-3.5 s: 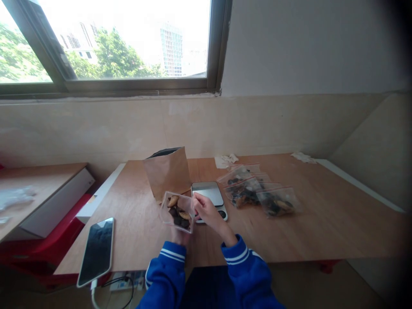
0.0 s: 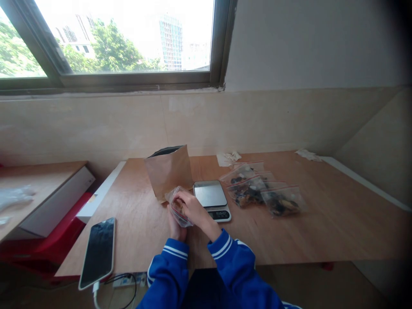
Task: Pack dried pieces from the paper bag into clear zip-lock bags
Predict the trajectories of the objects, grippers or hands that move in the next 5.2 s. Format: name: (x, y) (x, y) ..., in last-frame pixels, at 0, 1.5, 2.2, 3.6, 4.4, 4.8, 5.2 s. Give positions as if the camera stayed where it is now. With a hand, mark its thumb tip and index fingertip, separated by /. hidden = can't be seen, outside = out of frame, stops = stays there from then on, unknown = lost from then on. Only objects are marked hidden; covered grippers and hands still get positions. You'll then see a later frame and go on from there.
handful of dried pieces: (178, 205) (159, 149) hidden hidden hidden hidden hidden
brown dried pieces: hidden hidden hidden (184, 207) (182, 146) (171, 150) hidden
right hand: (178, 201)/(172, 203) (160, 155)/(155, 150) (166, 158)/(164, 161) (182, 213)/(179, 214) (178, 151)/(172, 145) (169, 149)/(161, 149) (172, 157)/(164, 155)

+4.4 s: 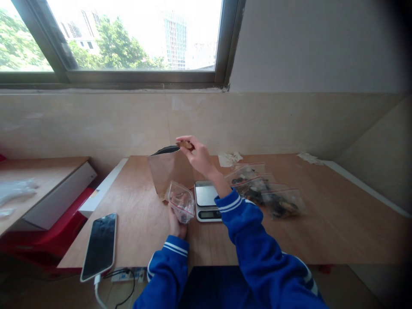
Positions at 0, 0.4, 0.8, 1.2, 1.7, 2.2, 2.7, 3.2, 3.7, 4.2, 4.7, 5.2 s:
clear zip-lock bag: (182, 203) (181, 203) (181, 203) (184, 205) (194, 189) (201, 194) (195, 192) (189, 190) (183, 196) (185, 197) (184, 198) (193, 210)
brown dried pieces: (185, 144) (174, 148) hidden hidden hidden hidden hidden hidden hidden hidden hidden hidden
pale dried slice: hidden hidden hidden hidden (188, 206) (194, 202) (192, 199) (198, 194) (192, 150) (174, 150) hidden hidden
left hand: (172, 201)/(175, 193) (172, 200)/(177, 192) (173, 200)/(177, 192) (174, 201)/(184, 196) (183, 203)/(186, 193) (190, 204)/(191, 197) (184, 202)/(185, 194) (180, 201)/(181, 193) (177, 209)/(178, 199) (177, 208)/(180, 199) (177, 209)/(178, 199) (179, 214)/(185, 209)
right hand: (182, 149)/(176, 143) (172, 147)/(165, 146) (176, 155)/(167, 153) (184, 208)/(182, 214) (192, 191)/(188, 187) (191, 207)/(187, 199) (190, 202)/(186, 197) (188, 197)/(189, 193) (193, 152)/(191, 146) (174, 151)/(171, 151) (190, 173)/(190, 167) (201, 189)/(201, 189)

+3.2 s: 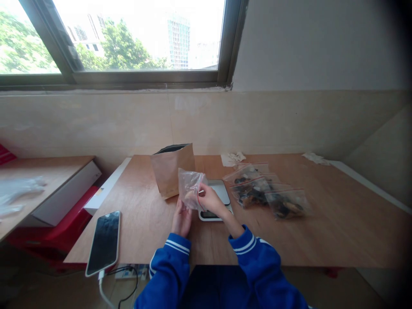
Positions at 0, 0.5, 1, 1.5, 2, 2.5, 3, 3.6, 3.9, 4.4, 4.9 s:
clear zip-lock bag: (191, 189) (185, 195) (187, 196) (186, 197) (196, 208) (180, 212) (182, 213) (173, 221) stops
clear zip-lock bag: (253, 192) (253, 192) (253, 192) (253, 192) (253, 192) (253, 192) (256, 192) (229, 194) (198, 205) (197, 215) (202, 223)
pale dried slice: (200, 192) (194, 148) (176, 149) hidden hidden hidden hidden hidden hidden hidden hidden
left hand: (183, 200)/(183, 192) (179, 208)/(180, 197) (180, 207)/(182, 198) (179, 207)/(180, 198) (181, 212)/(187, 207) (174, 205)/(173, 205) (196, 222)/(190, 210) (207, 216)/(210, 216) (202, 211)/(205, 216) (200, 212)/(202, 221) (204, 216)/(202, 228)
right hand: (190, 196)/(191, 191) (195, 150)/(193, 144) (176, 149)/(173, 150) (192, 171)/(192, 166) (203, 188)/(203, 187) (218, 209)/(215, 202) (250, 183)/(243, 179) (229, 193)/(225, 194) (202, 213)/(197, 216) (200, 219)/(197, 222) (202, 219)/(204, 231)

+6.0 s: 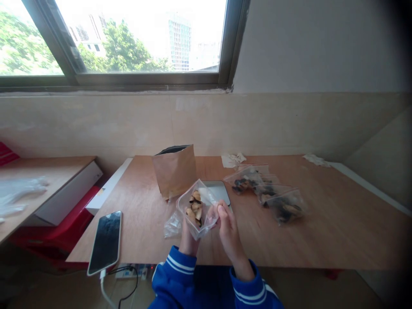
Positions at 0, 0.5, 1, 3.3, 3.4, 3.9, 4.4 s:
clear zip-lock bag: (199, 209) (192, 202) (189, 202) (183, 203) stops
handful of tan and dark dried pieces: hidden hidden hidden (184, 203) (183, 200) (191, 176) (179, 142)
left hand: (189, 206)/(201, 205) (182, 201)/(186, 195) unknown
right hand: (219, 205)/(217, 218) (201, 197)/(191, 191) (185, 205)/(187, 188) (181, 203)/(177, 200) (180, 202)/(177, 196) (188, 177)/(189, 173) (179, 144)/(174, 139)

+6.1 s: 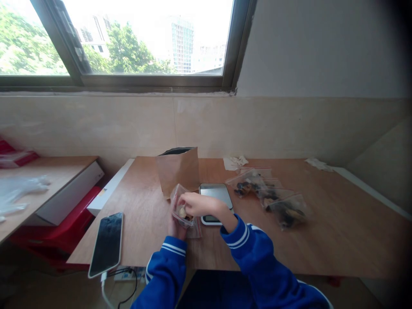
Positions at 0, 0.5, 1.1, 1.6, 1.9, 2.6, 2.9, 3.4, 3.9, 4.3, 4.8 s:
dark dried pieces: hidden hidden (186, 205) (187, 201) (186, 197) (178, 142) (173, 150) hidden hidden hidden hidden
left hand: (176, 205)/(179, 197) (175, 207)/(183, 199) (182, 211)/(182, 201) unknown
right hand: (187, 208)/(180, 209) (188, 214)/(184, 213) (183, 215)/(178, 207) (182, 206)/(179, 202) (184, 199)/(182, 194) (180, 147)/(176, 141) (172, 154)/(169, 152) (170, 155)/(174, 158) (192, 200)/(186, 204) (190, 219)/(187, 217) (188, 216)/(184, 213)

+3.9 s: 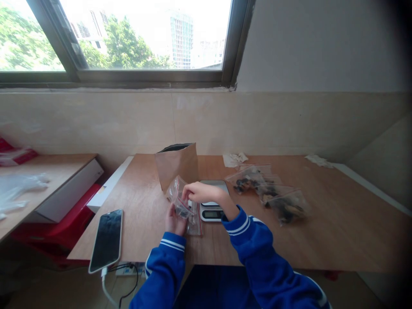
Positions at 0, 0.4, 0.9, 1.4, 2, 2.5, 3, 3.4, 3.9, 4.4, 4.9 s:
clear zip-lock bag: (181, 198) (183, 198) (184, 197) (182, 197) (187, 200) (187, 199) (190, 201) (195, 208) (194, 212) (183, 210) (185, 210)
dark dried pieces: (182, 210) (183, 209) (186, 205) (192, 196) (178, 142) hidden hidden hidden hidden hidden hidden
left hand: (175, 203)/(179, 193) (177, 202)/(182, 194) (179, 204)/(180, 194) (178, 203)/(177, 193) (181, 204)/(181, 194) (181, 204)/(183, 195) (181, 206)/(182, 193) (187, 209)/(189, 201) (179, 204)/(182, 208) (170, 204)/(175, 207) (190, 208)/(190, 197)
right hand: (192, 196)/(186, 201) (189, 215)/(187, 213) (187, 213)/(184, 210) (189, 203)/(187, 201) (177, 141)/(176, 142) (174, 149)/(179, 149) (205, 152)/(200, 155) (207, 184)/(206, 183) (200, 207)/(199, 201) (233, 189)/(231, 183) (242, 188)/(242, 180)

